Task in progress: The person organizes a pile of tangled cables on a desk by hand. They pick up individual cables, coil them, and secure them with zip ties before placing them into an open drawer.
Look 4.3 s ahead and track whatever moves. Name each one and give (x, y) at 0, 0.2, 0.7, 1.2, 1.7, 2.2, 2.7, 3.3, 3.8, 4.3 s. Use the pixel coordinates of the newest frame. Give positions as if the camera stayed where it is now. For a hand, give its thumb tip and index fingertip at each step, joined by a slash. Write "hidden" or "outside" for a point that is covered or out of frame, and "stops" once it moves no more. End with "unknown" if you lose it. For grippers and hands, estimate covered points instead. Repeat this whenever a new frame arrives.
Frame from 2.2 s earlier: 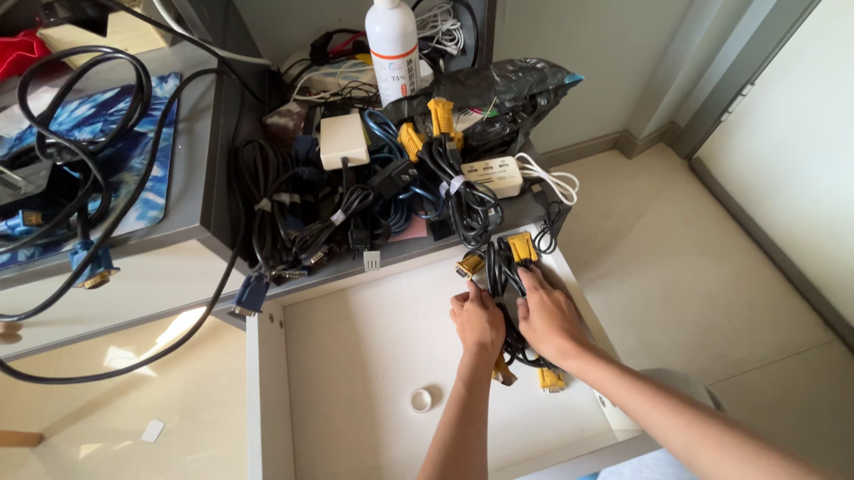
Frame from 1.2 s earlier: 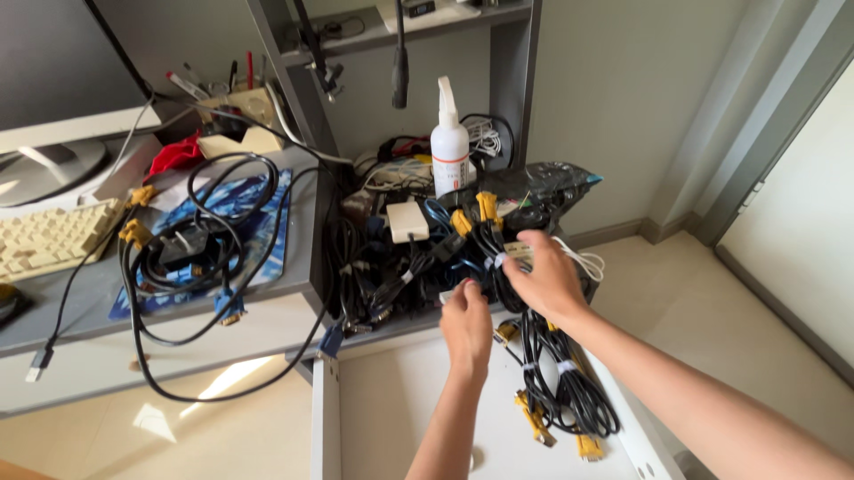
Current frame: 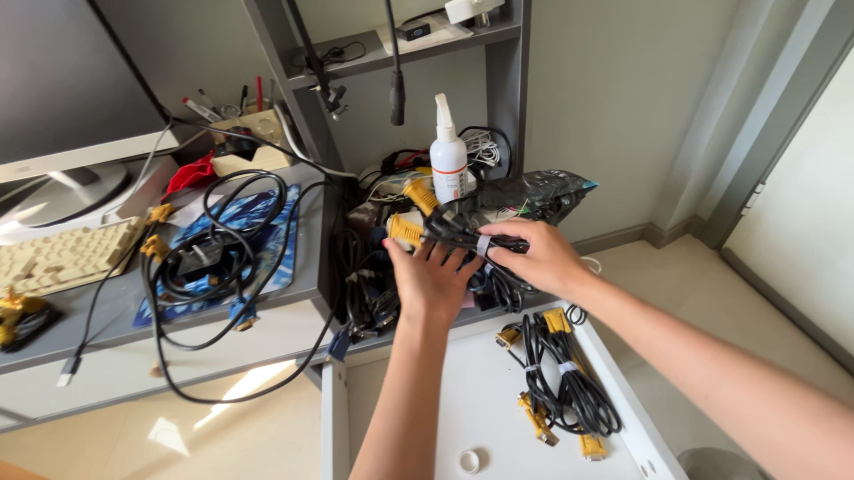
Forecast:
black cable bundle with yellow plugs: (480, 244) (468, 259) (445, 280) (454, 281) (470, 293) (484, 310) (495, 323) (542, 356) (553, 355) (544, 346)
left hand: (386, 242)/(435, 232) (357, 257)/(396, 241) (331, 316)/(362, 284) (337, 338)/(382, 300) (381, 355)/(416, 330) (421, 381)/(454, 356) (496, 334)/(523, 340) (568, 366)/(530, 347) (561, 353)/(529, 333) (555, 348)/(526, 317)
right hand: (493, 252)/(485, 231) (483, 269)/(469, 243) (520, 239)/(488, 255) (531, 235)/(509, 250) (529, 240)/(517, 248) (539, 230)/(510, 242) (518, 230)/(475, 248) (540, 344)/(535, 350) (552, 335)/(553, 338) (544, 327)/(533, 297)

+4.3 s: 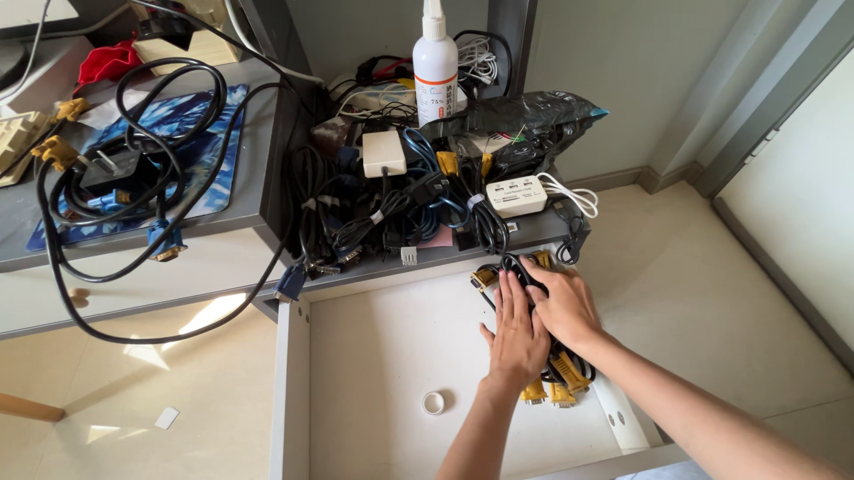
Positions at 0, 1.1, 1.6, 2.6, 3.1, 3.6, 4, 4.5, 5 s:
black cable bundle with yellow plugs: (531, 309) (538, 440) stops
black cable bundle with yellow plugs: (476, 203) (476, 203) (480, 206) (434, 204) (405, 258) (437, 283) (448, 273) (448, 255) (455, 262)
left hand: (540, 309)/(511, 272) (504, 298)/(512, 301) (465, 214)/(489, 230) (330, 194)/(405, 171) (277, 262)/(326, 217) (263, 336)/(345, 274) (288, 319)/(343, 265) (319, 281)/(356, 246) (338, 286)/(398, 284)
right hand: (530, 285)/(523, 250) (546, 269)/(546, 261) (488, 235)/(502, 230) (466, 256)/(471, 220) (508, 240)/(464, 235) (526, 229)/(481, 233) (539, 223)/(489, 228) (540, 217)/(494, 215) (549, 214)/(495, 213)

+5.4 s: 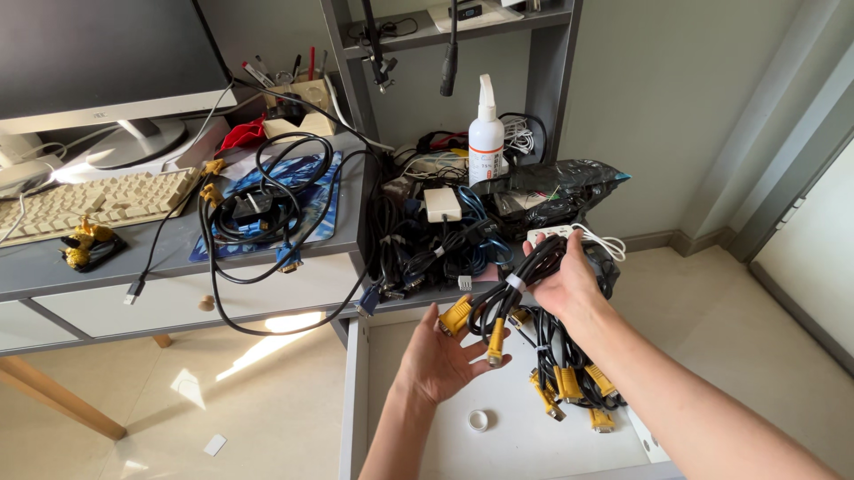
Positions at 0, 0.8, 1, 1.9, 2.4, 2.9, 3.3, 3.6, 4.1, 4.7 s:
black cable bundle with yellow plugs: (514, 283) (582, 308) (592, 331) (564, 319) (574, 316) (571, 319) (571, 317) (572, 319) (576, 339) (576, 339)
left hand: (432, 305)/(474, 299) (579, 348)/(565, 327) (600, 374)/(585, 347) (536, 335)/(530, 308) (542, 335)/(536, 309) (535, 306)/(529, 298) (554, 308)/(527, 288) (546, 308)/(522, 296) (495, 260)/(498, 253) (388, 270)/(373, 251)
right hand: (582, 229)/(546, 234) (591, 315)/(573, 314) (603, 334)/(589, 335) (570, 340)/(562, 297) (578, 332)/(578, 306) (578, 328)/(567, 309) (581, 326)/(570, 305) (582, 312)/(573, 301) (514, 260)/(507, 255) (392, 239)/(402, 230)

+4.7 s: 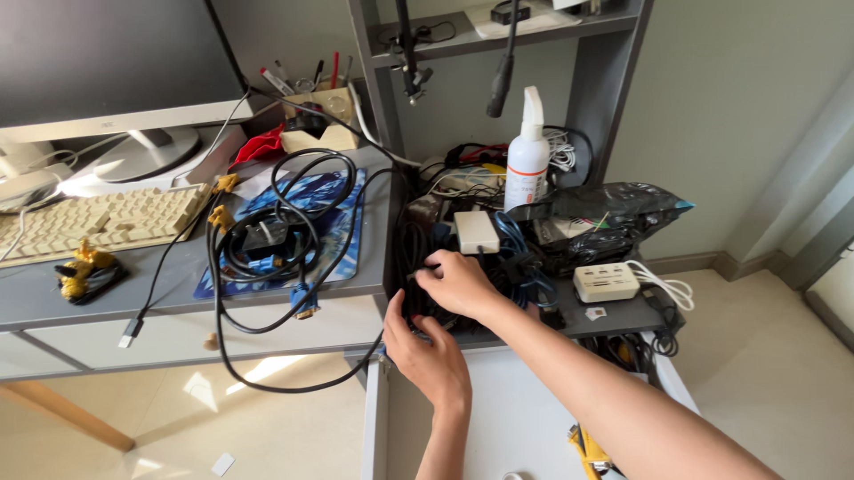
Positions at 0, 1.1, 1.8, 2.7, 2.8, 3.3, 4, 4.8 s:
black cable bundle with light blue plugs: (411, 273) (422, 202) (456, 297) (455, 246) (453, 253) (474, 315) (494, 338) (508, 339)
black cable bundle with dark blue plugs: hidden (451, 207) (484, 280) (469, 380) (467, 391) (458, 449) stops
left hand: (417, 317)/(400, 294) (413, 232)/(413, 222) (472, 290)/(484, 289) (431, 227)/(444, 234) (412, 220)/(448, 226) (398, 258)/(430, 246) (388, 334)/(421, 300) (413, 308)/(427, 283)
right hand: (420, 273)/(431, 261) (461, 213)/(444, 206) (499, 299)/(479, 300) (459, 252)/(446, 231) (460, 258)/(447, 233) (484, 340)/(474, 289) (582, 319)/(572, 326) (613, 276)/(576, 299)

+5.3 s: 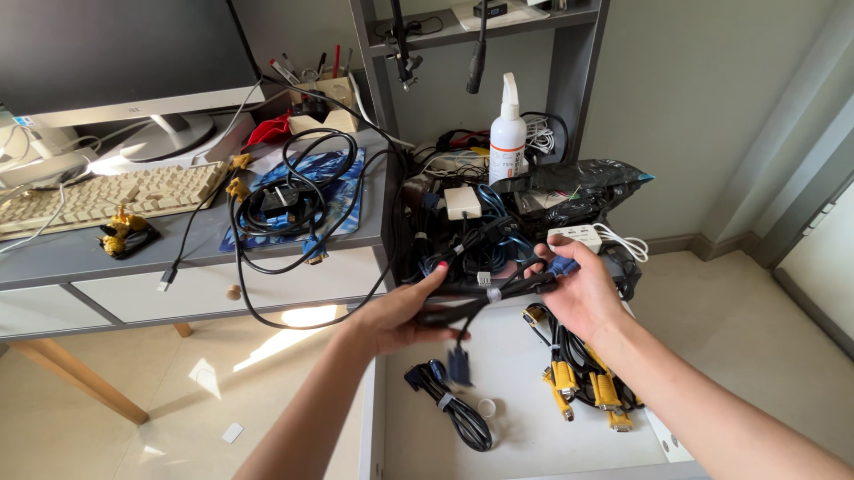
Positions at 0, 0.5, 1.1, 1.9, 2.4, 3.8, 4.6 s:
black cable bundle with light blue plugs: (492, 295) (500, 325) (514, 342) (516, 333) (521, 345) stops
black cable bundle with dark blue plugs: (446, 400) (446, 400) (446, 400) (446, 400) (446, 400) (478, 328) (464, 339)
left hand: (444, 265)/(465, 302) (481, 274)/(479, 279) (506, 331)/(496, 310) (517, 337)/(504, 314) (467, 325)/(469, 316) (416, 329)/(430, 329) (399, 337)/(409, 351)
right hand: (559, 247)/(555, 241) (539, 359)/(529, 343) (511, 386)/(519, 363) (518, 366)/(527, 335) (510, 358)/(509, 323) (496, 334)/(477, 320) (510, 303)/(499, 319)

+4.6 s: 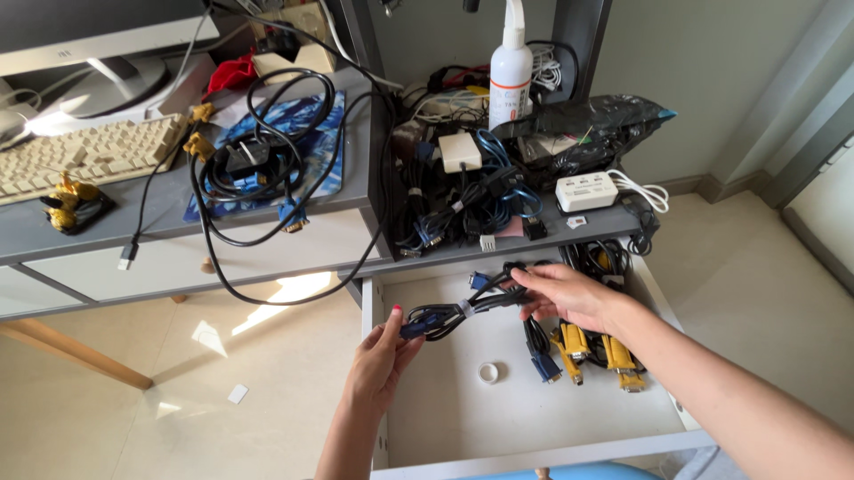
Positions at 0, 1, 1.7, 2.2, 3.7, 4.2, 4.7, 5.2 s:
black cable bundle with dark blue plugs: (466, 308) (462, 333) (459, 335) (473, 342) (472, 317) (490, 307) (519, 310) (528, 308)
left hand: (395, 313)/(406, 326) (398, 326)/(424, 338) (405, 313)/(410, 296) (443, 284)/(449, 266) (437, 306)/(446, 309) (484, 305)/(478, 295) (516, 305)/(510, 290) (530, 298)/(518, 286)
right hand: (518, 271)/(505, 288) (524, 340)/(514, 334) (512, 335)/(483, 352) (501, 370)/(485, 379) (507, 350)/(500, 326) (516, 371)/(492, 338) (546, 361)/(523, 331) (551, 344)/(542, 333)

